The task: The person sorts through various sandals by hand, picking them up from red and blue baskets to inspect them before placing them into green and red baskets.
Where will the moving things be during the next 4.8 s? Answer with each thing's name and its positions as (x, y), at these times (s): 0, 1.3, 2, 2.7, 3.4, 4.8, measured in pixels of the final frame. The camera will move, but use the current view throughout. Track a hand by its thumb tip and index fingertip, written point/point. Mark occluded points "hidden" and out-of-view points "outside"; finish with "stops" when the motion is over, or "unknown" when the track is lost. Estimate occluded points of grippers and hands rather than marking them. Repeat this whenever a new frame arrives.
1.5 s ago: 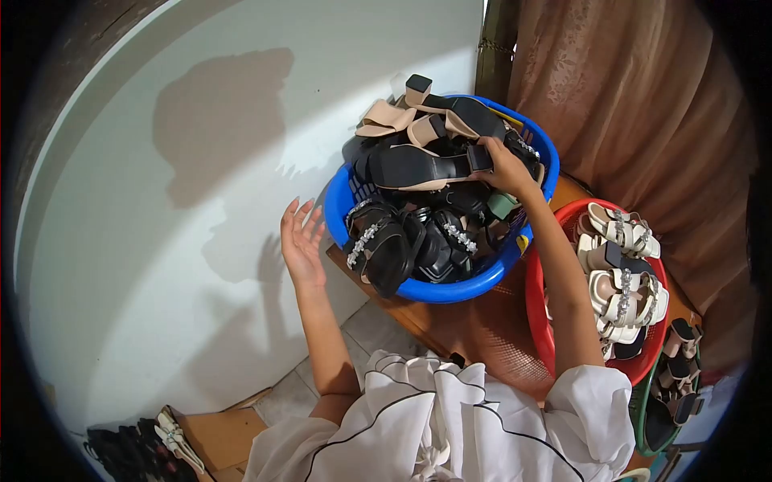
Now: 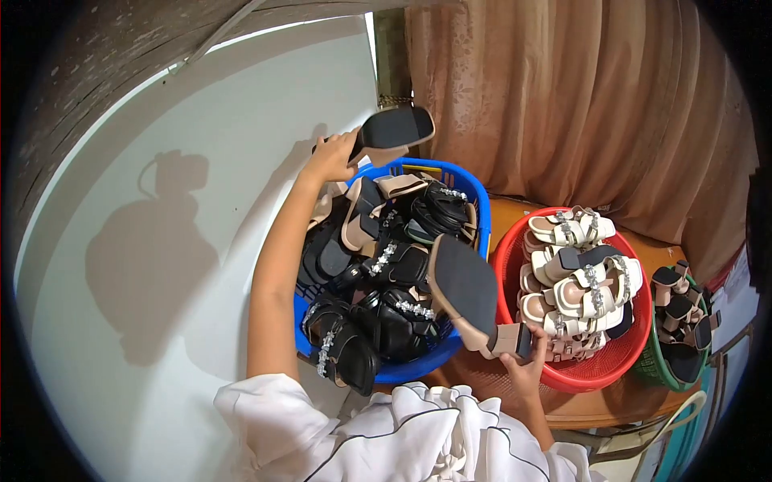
beige block-heel mule with grey insole: (473, 299) (664, 222) (641, 206) (651, 218) (657, 211) (660, 212)
beige block-heel mule with grey insole: (384, 135) (605, 201) (602, 211) (611, 222) (603, 214) (605, 211)
left hand: (352, 168)/(356, 129) (595, 228)/(598, 234) (599, 227)/(609, 222) (597, 215)/(622, 221) (593, 220)/(611, 219) (603, 246)/(604, 229)
right hand: (499, 356)/(529, 326) (658, 280)/(649, 255) (648, 243)/(637, 236) (664, 246)/(650, 241) (658, 255)/(644, 246) (660, 261)/(656, 256)

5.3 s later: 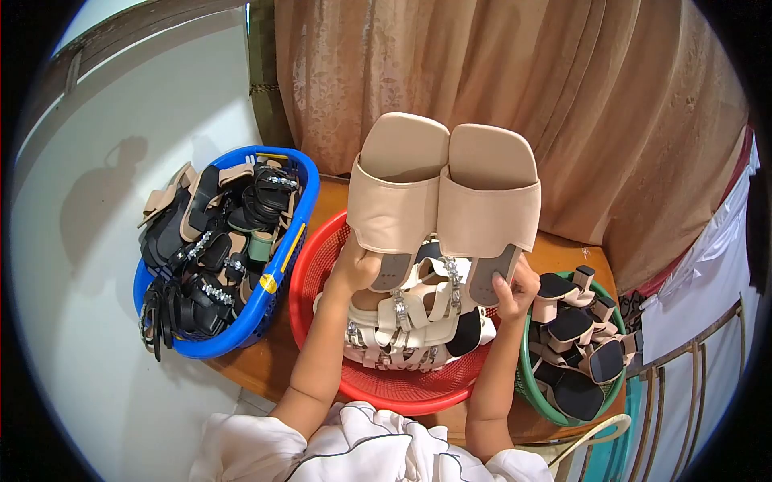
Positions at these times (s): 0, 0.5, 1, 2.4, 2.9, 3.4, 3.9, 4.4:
beige block-heel mule with grey insole: (489, 211) (498, 202) (488, 205) (493, 245) (508, 267) (537, 251) (511, 273) (477, 292)
beige block-heel mule with grey insole: (394, 202) (389, 198) (391, 198) (422, 211) (394, 202) (376, 195) (376, 194) (382, 197)
left hand: (383, 239)/(394, 220) (386, 219)/(400, 206) (455, 278)/(441, 229) (442, 304)/(445, 249) (400, 265)/(426, 221) (341, 235)/(408, 205) (350, 234)/(400, 195) (345, 228)/(412, 209)
right hand: (494, 277)/(497, 270) (503, 265)/(489, 251) (500, 275)/(481, 239) (507, 256)/(527, 247) (502, 256)/(530, 252) (513, 278)/(527, 248) (518, 313)/(509, 259) (471, 333)/(471, 277)

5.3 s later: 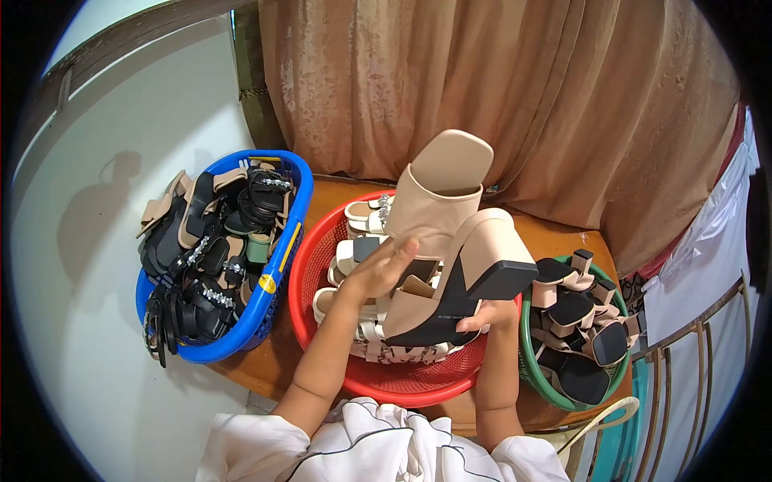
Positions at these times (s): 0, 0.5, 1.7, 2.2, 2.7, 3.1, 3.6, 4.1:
beige block-heel mule with grey insole: (458, 283) (450, 265) (428, 233) (376, 205) (394, 208) (400, 203) (430, 199) (415, 205)
beige block-heel mule with grey insole: (432, 202) (436, 199) (383, 176) (314, 193) (334, 183) (333, 179) (354, 190) (347, 190)
left hand: (414, 239)/(434, 235) (415, 281)/(435, 240) (437, 271)/(425, 221) (377, 213)/(365, 188) (402, 217)/(384, 188) (383, 223)/(394, 204) (377, 232)/(394, 202) (349, 232)/(376, 193)
right hand: (457, 330)/(454, 295) (458, 318)/(452, 272) (501, 241)/(482, 236) (446, 254)/(454, 224) (404, 297)/(442, 223) (418, 284)/(449, 231) (429, 276)/(474, 234) (417, 284)/(453, 244)

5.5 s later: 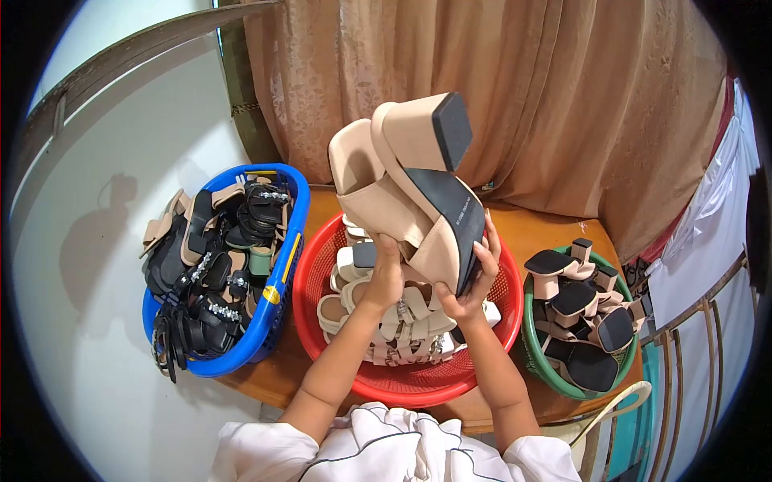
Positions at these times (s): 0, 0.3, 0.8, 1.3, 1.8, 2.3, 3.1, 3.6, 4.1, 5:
beige block-heel mule with grey insole: (437, 202) (440, 201) (443, 195) (410, 203) (402, 210) (399, 215) (390, 214) (376, 217) (389, 215) (388, 222)
beige block-heel mule with grey insole: (380, 202) (385, 201) (396, 207) (359, 203) (345, 203) (341, 207) (331, 208) (317, 215) (338, 218) (340, 222)
left hand: (370, 237)/(388, 208) (376, 236)/(381, 205) (379, 244)/(394, 213) (361, 231)/(384, 204) (339, 228)/(364, 201) (333, 226)/(355, 197) (315, 232)/(342, 200) (305, 235)/(330, 201) (366, 220)/(385, 202) (385, 217)/(395, 203)
right hand: (435, 282)/(475, 243) (436, 279)/(478, 244) (439, 279)/(478, 237) (424, 283)/(451, 232) (423, 286)/(442, 235) (422, 289)/(439, 242) (447, 266)/(450, 224) (453, 246)/(437, 231) (460, 249)/(445, 232) (455, 248)/(447, 231)

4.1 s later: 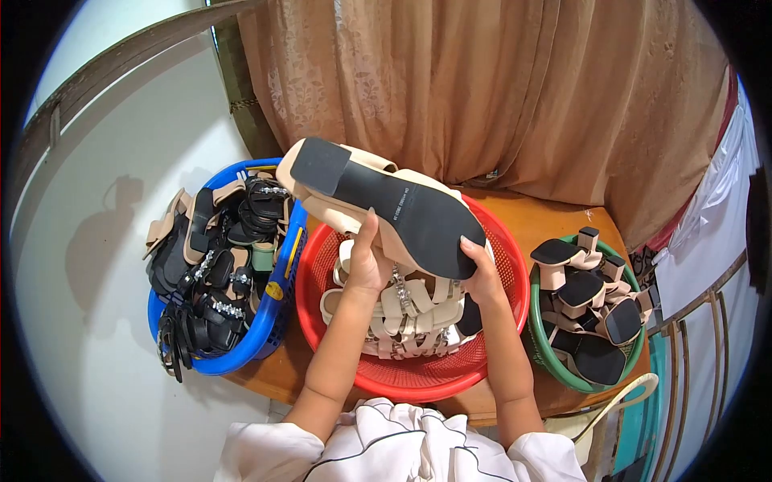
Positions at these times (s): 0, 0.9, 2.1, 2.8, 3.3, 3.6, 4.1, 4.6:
beige block-heel mule with grey insole: (388, 207) (387, 214) (598, 276) (620, 272) (609, 278) (607, 277) (603, 271) (603, 271)
beige block-heel mule with grey insole: (335, 212) (339, 216) (563, 258) (596, 300) (597, 302) (598, 300) (598, 288) (598, 288)
left hand: (364, 213)/(384, 193) (384, 210)/(395, 195) (490, 279)/(480, 217) (594, 292)/(586, 296) (596, 286)/(583, 298) (591, 294)/(567, 284) (584, 299)/(564, 261) (424, 256)/(382, 210)
right hand: (463, 241)/(448, 223) (457, 240)/(449, 222) (636, 325)/(628, 310) (658, 250)/(651, 246) (640, 257)/(633, 262) (637, 252)/(632, 259) (634, 224)/(639, 213) (472, 191)/(466, 173)

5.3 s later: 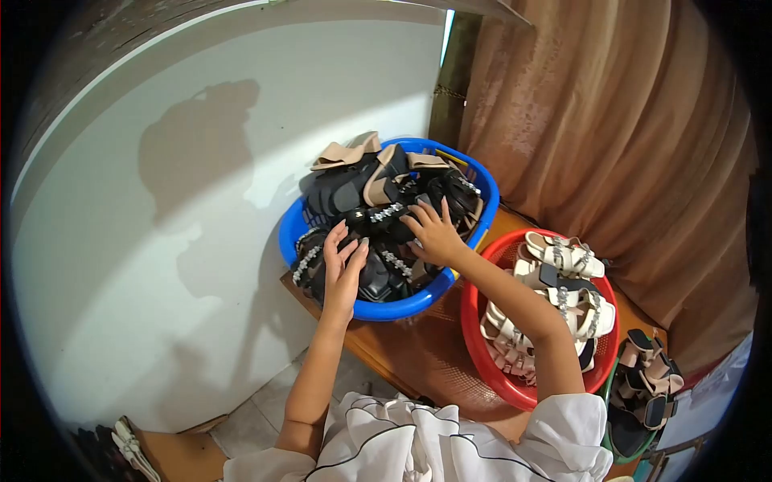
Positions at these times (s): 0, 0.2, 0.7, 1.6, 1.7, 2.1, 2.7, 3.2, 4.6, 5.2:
beige mule with yellow insole: (384, 176) (384, 176) (384, 176) (389, 176) (388, 178) (389, 176) (437, 138) (426, 167) (412, 200) (415, 201)
left hand: (361, 245)/(345, 223) (342, 229)/(344, 210) (320, 164)/(327, 172) (362, 167)/(369, 171) (362, 169)/(370, 171) (365, 165)/(368, 162) (375, 178)/(360, 146) (377, 180)/(348, 137) (376, 198)/(382, 153) (368, 193)/(375, 173)
right hand: (413, 244)/(407, 219) (396, 246)/(396, 226) (390, 221)/(399, 219) (380, 205)/(400, 181) (379, 207)/(397, 184) (382, 192)/(396, 181) (461, 168)/(448, 153) (483, 180)/(463, 159) (434, 167)/(403, 176) (440, 174)/(423, 177)

